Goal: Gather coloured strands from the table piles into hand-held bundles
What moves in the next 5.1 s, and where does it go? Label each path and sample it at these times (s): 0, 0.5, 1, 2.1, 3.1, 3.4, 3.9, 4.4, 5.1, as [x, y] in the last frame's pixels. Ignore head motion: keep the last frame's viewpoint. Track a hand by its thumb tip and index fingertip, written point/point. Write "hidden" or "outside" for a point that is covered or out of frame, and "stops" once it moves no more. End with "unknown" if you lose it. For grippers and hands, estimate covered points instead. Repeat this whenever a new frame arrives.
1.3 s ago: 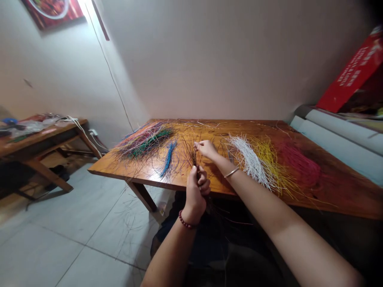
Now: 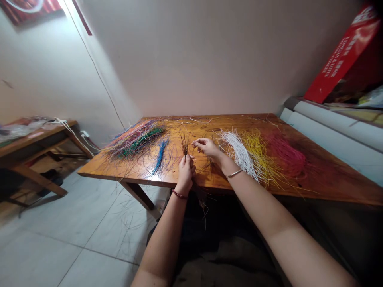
right hand: [192, 143]/[192, 146] [194, 142]/[191, 143] [195, 143]/[193, 144] [195, 142]/[195, 144] [191, 150]/[192, 153] [191, 154]/[195, 159] [192, 144]/[198, 150] [187, 152]/[192, 157] [188, 147]/[195, 155]

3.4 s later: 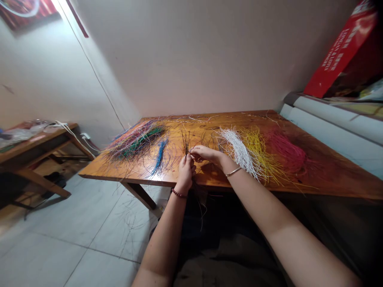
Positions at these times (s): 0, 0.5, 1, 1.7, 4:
right hand: [190, 153]/[194, 158] [190, 143]/[197, 149] [185, 151]/[191, 156] [186, 146]/[194, 154] unknown

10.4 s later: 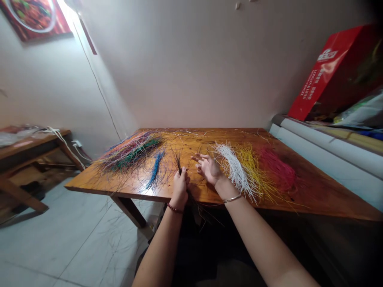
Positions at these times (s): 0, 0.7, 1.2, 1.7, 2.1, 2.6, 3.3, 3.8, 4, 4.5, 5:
right hand: [201, 157]/[197, 155] [189, 165]/[187, 164] [188, 165]/[188, 165] [190, 164]/[188, 164] [190, 163]/[188, 163] [189, 165]/[188, 166] [201, 149]/[204, 151] [203, 158]/[203, 161] [203, 157]/[204, 159] [194, 157]/[191, 154] [186, 167]/[184, 168]

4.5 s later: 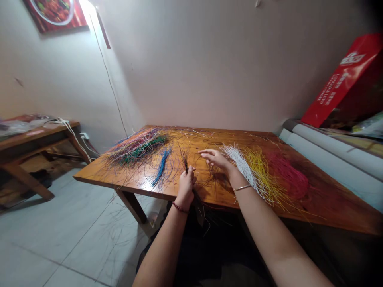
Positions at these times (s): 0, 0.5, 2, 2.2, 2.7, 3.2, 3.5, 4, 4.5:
right hand: [202, 156]/[199, 153] [195, 165]/[192, 166] [196, 163]/[196, 165] [203, 153]/[202, 153] [196, 163]/[195, 165] [204, 150]/[205, 152] [215, 146]/[215, 149] [223, 146]/[222, 148] [218, 148]/[218, 150]

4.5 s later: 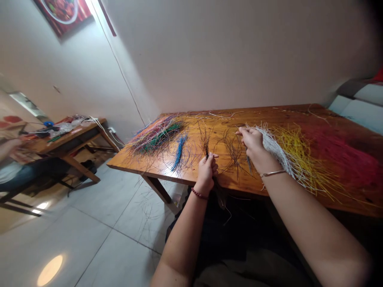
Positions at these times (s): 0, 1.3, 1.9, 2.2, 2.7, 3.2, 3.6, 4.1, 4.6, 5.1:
bundle of dark brown strands: [207, 155] [207, 156] [208, 155] [207, 155] [208, 154] [208, 152] [206, 152] [207, 150] [206, 149] [210, 148]
right hand: [239, 129]/[239, 131] [242, 144]/[246, 142] [218, 147]/[218, 148] [232, 128]/[231, 130] [218, 139]/[214, 137] [214, 148]/[210, 151] [283, 100]/[274, 109] outside [282, 124]/[282, 129] [211, 144]/[212, 149]

